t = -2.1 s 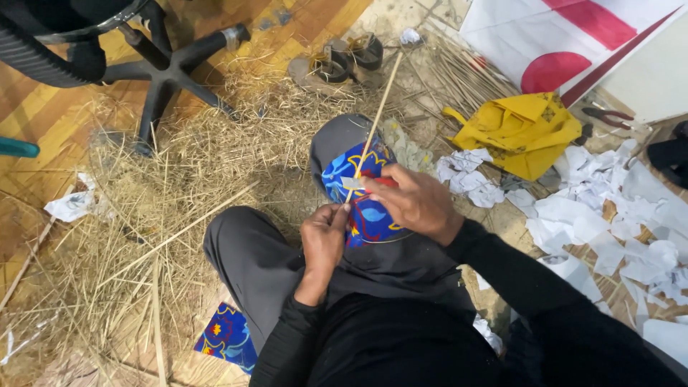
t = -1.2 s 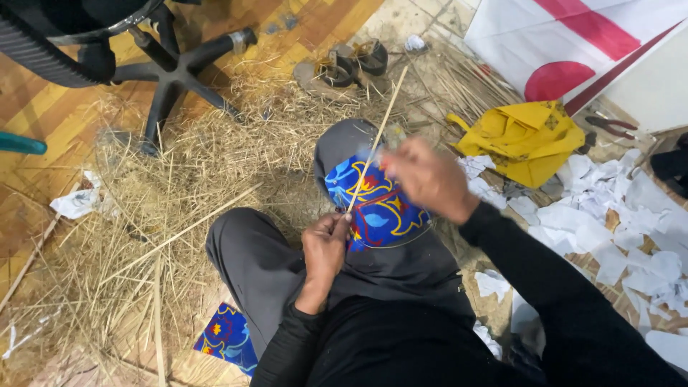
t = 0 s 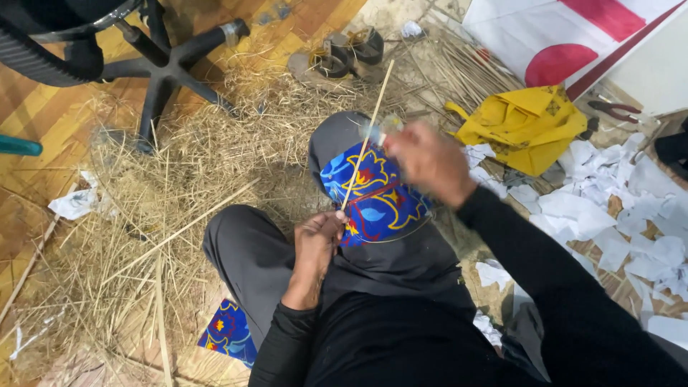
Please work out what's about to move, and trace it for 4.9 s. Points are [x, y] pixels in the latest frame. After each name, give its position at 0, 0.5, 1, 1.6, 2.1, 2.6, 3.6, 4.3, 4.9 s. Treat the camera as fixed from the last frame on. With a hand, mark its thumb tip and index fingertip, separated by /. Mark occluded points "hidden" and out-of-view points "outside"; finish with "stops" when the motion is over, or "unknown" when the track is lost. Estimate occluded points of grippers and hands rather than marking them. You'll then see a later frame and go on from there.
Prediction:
thin bamboo strip: [368, 137] [369, 139] [368, 140] [368, 136] [367, 135] [368, 139] [369, 148] [393, 128] [374, 134]
red utility knife: [392, 144] [394, 132] [405, 116] [388, 174] [390, 142] [376, 191] [383, 181] [399, 182] [385, 179]
left hand: [340, 215]/[346, 220] [342, 215]/[348, 221] [341, 219]/[347, 225] [341, 214]/[346, 220] [340, 218]/[344, 221] [336, 218]/[342, 220] [341, 228]/[344, 232] [346, 237]/[344, 237] [344, 218]/[345, 221]
right hand: [387, 172]/[379, 163] [395, 136]/[388, 127] [407, 122]/[401, 111] [373, 188]/[372, 174] [385, 146]/[384, 138] [371, 204]/[358, 193] [378, 195]/[366, 175] [380, 180]/[365, 172] [382, 183]/[375, 164]

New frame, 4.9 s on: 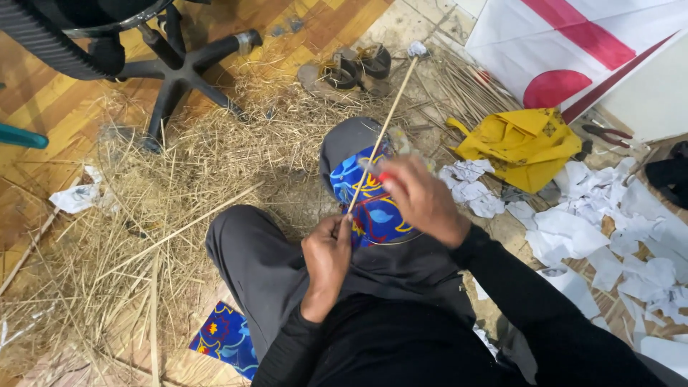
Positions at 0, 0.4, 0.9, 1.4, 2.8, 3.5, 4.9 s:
thin bamboo strip: [382, 137] [381, 138] [380, 143] [380, 145] [409, 142] [409, 145] [373, 142]
red utility knife: [390, 180] [383, 191] [397, 169] [384, 190] [424, 159] [420, 173] [381, 193]
left hand: [348, 216]/[348, 220] [348, 214]/[350, 219] [348, 217]/[347, 226] [345, 215]/[348, 224] [359, 233]/[361, 242] [363, 235]/[368, 244] [343, 217]/[346, 226]
right hand: [388, 183]/[382, 165] [380, 204]/[369, 191] [391, 168]/[382, 157] [383, 199]/[377, 199] [404, 154]/[398, 153] [399, 171]/[395, 171] [379, 203]/[369, 196]

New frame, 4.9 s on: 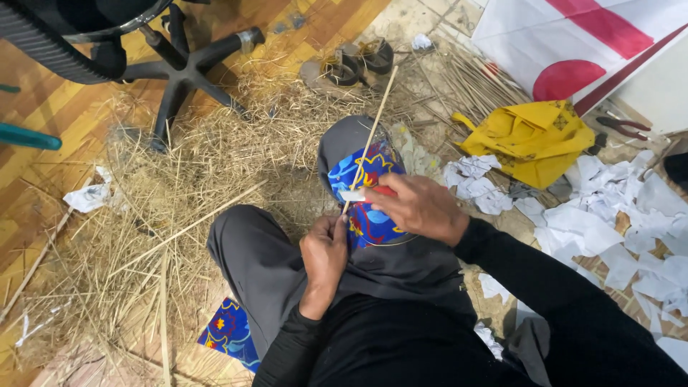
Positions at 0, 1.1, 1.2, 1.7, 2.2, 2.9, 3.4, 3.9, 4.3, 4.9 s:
thin bamboo strip: [370, 141] [369, 148] [369, 146] [370, 145] [386, 124] [378, 131] [374, 129] [374, 135] stops
red utility knife: [376, 193] [441, 77] [444, 77] [432, 82] [383, 168] [379, 183] [370, 205] [391, 164] [384, 171] [382, 175]
left hand: [340, 217]/[343, 226] [339, 225]/[338, 239] [341, 222]/[339, 239] [344, 222]/[347, 236] [350, 210]/[355, 213] [346, 221]/[350, 223] stops
right hand: [374, 204]/[365, 196] [445, 79]/[436, 63] [452, 78]/[443, 59] [430, 89]/[428, 74] [363, 175]/[368, 172] [376, 188]/[367, 173] [367, 216]/[357, 205] [392, 172]/[385, 160] [381, 174]/[376, 166] [379, 186]/[370, 174]

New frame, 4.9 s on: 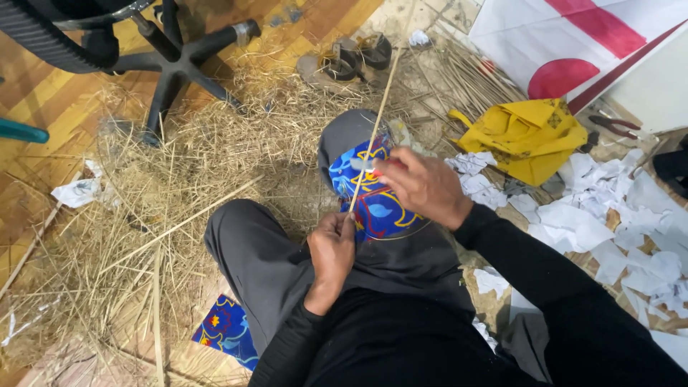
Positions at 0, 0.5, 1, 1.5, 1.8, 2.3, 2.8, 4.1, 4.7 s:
thin bamboo strip: [375, 131] [374, 136] [377, 124] [373, 130] [373, 131] [364, 149] [365, 155] [362, 159] [362, 163]
red utility knife: [385, 170] [435, 67] [378, 184] [384, 176] [384, 169] [386, 157] [380, 190] [374, 190] [382, 183]
left hand: [347, 214]/[350, 218] [344, 229]/[348, 234] [347, 217]/[349, 222] [344, 218]/[347, 225] [343, 224]/[346, 229] [346, 224]/[351, 228] stops
right hand: [382, 181]/[373, 168] [438, 70]/[437, 59] [379, 193]/[370, 185] [379, 184]/[375, 175] [379, 176]/[381, 169] [382, 159]/[381, 148] [379, 198]/[370, 192] [376, 198]/[369, 192] [380, 191]/[372, 183]

